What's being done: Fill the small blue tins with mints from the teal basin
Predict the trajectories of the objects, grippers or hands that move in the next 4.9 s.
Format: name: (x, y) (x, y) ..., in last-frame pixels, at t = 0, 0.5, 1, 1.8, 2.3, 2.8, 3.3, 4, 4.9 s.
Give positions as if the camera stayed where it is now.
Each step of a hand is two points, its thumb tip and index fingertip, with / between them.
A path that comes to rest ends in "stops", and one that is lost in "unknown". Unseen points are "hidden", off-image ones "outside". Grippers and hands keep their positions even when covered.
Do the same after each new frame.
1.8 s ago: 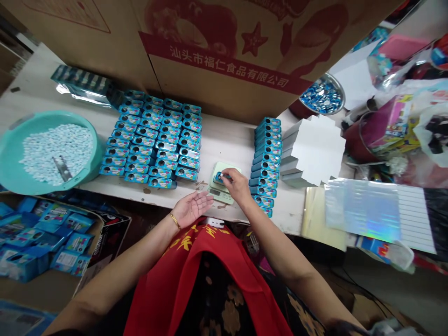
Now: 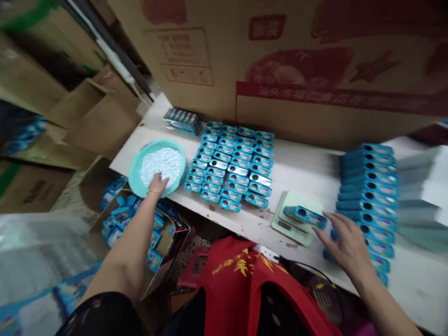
small blue tin: (305, 217) (305, 217) (305, 217) (305, 217) (304, 213) (258, 209) stops
small blue tin: (358, 271) (358, 271) (358, 271) (358, 271) (358, 271) (358, 271) (361, 264) (324, 219) (324, 219)
handful of white mints: hidden hidden (161, 172) (273, 241) (263, 248) (239, 251) (259, 247) (274, 253) (297, 253)
right hand: (313, 227)/(319, 209) (333, 253)/(332, 243) (308, 222)/(315, 202) (280, 236)/(276, 231) (312, 223)/(310, 207) (265, 224)/(261, 210) (366, 277)/(360, 269) (289, 252)/(282, 238) (304, 242)/(296, 237)

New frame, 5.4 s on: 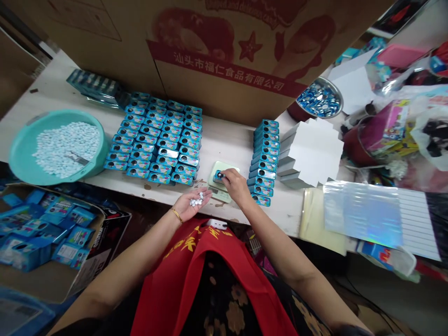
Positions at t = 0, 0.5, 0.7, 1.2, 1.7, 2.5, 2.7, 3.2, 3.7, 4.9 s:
handful of white mints: (197, 200) (194, 219) (194, 219) (196, 213) (195, 216) (195, 219) (193, 219) (196, 218) (194, 217) (188, 222)
left hand: (201, 198)/(207, 187) (200, 206)/(204, 206) (201, 207)/(204, 207) (199, 205)/(206, 204) (200, 203)/(204, 205) (202, 208)/(210, 208) (200, 209)/(208, 208) (202, 209)/(206, 209) (201, 208)/(205, 207) (194, 213)/(198, 212)
right hand: (223, 178)/(218, 173) (203, 218)/(197, 215) (201, 220)/(197, 217) (223, 178)/(219, 176) (204, 214)/(198, 210) (225, 183)/(220, 180) (224, 179)/(220, 175) (205, 217)/(205, 218) (223, 197)/(222, 196) (222, 178)/(216, 175)

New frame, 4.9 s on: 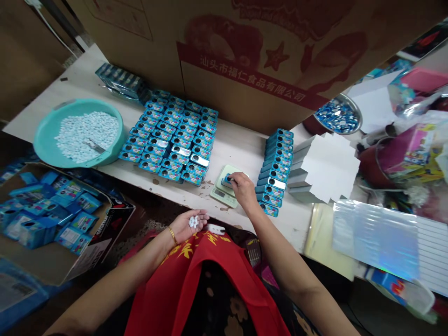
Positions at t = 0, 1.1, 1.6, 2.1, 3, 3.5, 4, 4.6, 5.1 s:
small blue tin: (230, 180) (230, 180) (236, 181) (230, 189) (239, 180) (238, 179) stops
handful of white mints: (194, 221) (192, 217) (198, 209) (208, 195) (207, 196) (198, 211) (196, 213) (191, 202) (212, 187)
left hand: (201, 213)/(205, 212) (197, 209)/(200, 205) (202, 198)/(207, 199) (212, 182)/(214, 184) (210, 185)/(216, 187) (202, 205)/(207, 201) (201, 212)/(206, 203) (196, 197)/(201, 192) (215, 176)/(219, 178)
right hand: (233, 181)/(227, 178) (246, 191)/(253, 176) (238, 187)/(240, 177) (233, 199)/(228, 186) (239, 186)/(243, 177) (261, 191)/(263, 184) (255, 190)/(261, 179) (237, 186)/(238, 174) (235, 189)/(234, 175)

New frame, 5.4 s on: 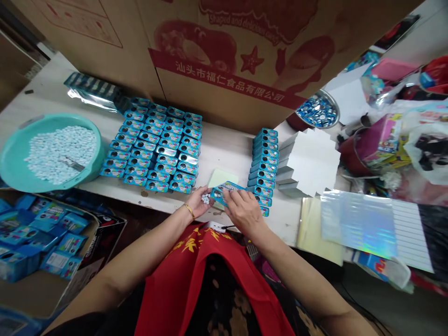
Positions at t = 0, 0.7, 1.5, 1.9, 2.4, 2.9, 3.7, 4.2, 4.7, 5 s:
small blue tin: (226, 193) (229, 190) (227, 186) (227, 186) (226, 183) (208, 126) stops
small blue tin: (263, 211) (263, 211) (263, 211) (263, 211) (263, 211) (263, 211) (253, 209) (227, 187) stops
handful of white mints: (206, 198) (210, 197) (180, 215) (177, 219) (171, 221) (158, 230) (181, 221) (190, 220) (191, 229) (191, 229)
left hand: (209, 186)/(211, 188) (213, 186)/(215, 187) (183, 206)/(188, 204) (183, 214)/(186, 204) (174, 215)/(178, 205) (164, 222)/(164, 214) (186, 214)/(189, 208) (191, 208)/(197, 207) (196, 216)/(200, 218) (199, 219)/(202, 219)
right hand: (225, 201)/(222, 188) (228, 201)/(221, 191) (239, 192)/(244, 177) (252, 188)/(255, 179) (229, 189)/(228, 178) (214, 131)/(211, 122) (252, 212)/(247, 208) (206, 211)/(202, 202) (197, 233)/(193, 226) (197, 234)/(192, 229)

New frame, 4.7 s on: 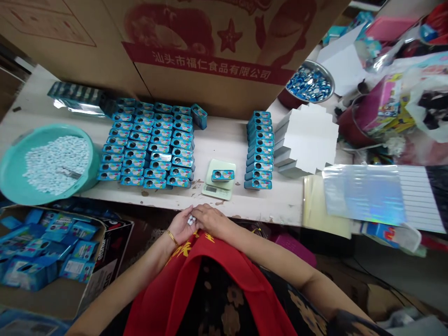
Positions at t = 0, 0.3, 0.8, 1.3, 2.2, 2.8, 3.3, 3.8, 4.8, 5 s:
handful of white mints: (191, 220) (191, 220) (196, 195) (196, 196) (197, 198) (199, 223) (199, 225) (200, 199) (200, 190) (197, 199)
left hand: (196, 208)/(199, 209) (199, 209)/(201, 209) (195, 185)/(201, 184) (207, 173)/(213, 175) (198, 189)/(201, 186) (203, 211)/(205, 213) (205, 214)/(207, 214) (200, 192)/(205, 188) (202, 182)/(207, 179) (199, 192)/(205, 187)
right hand: (198, 223)/(193, 217) (198, 224)/(193, 220) (226, 180)/(224, 169) (209, 194)/(196, 190) (227, 179)/(230, 169) (206, 224)/(203, 221) (206, 227)/(202, 225) (213, 199)/(207, 189) (220, 175)/(215, 175) (221, 179)/(214, 177)

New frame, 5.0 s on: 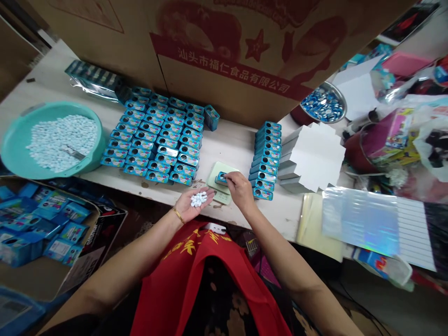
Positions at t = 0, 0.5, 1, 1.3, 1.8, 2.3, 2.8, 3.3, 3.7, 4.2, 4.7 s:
small blue tin: (226, 178) (226, 178) (226, 178) (226, 178) (226, 178) (226, 178) (226, 178) (226, 178) (226, 178) (227, 179) (210, 133)
handful of white mints: (199, 199) (202, 221) (204, 212) (206, 206) (204, 204) (199, 219) (202, 218) (198, 217) (194, 219) (191, 216) (176, 218)
left hand: (202, 192)/(208, 188) (206, 212)/(210, 211) (208, 205)/(213, 202) (210, 199)/(216, 196) (207, 197)/(213, 194) (206, 210)/(212, 207) (206, 210)/(211, 208) (201, 209)/(207, 207) (197, 212)/(204, 208) (193, 209)/(199, 205) (181, 209)/(184, 204)
right hand: (226, 183)/(219, 180) (211, 224)/(206, 217) (215, 213)/(209, 209) (217, 207)/(211, 204) (227, 182)/(223, 180) (207, 224)/(203, 220) (214, 219)/(210, 219) (232, 183)/(230, 182) (240, 186)/(237, 185) (231, 184)/(231, 173) (216, 138)/(215, 129)

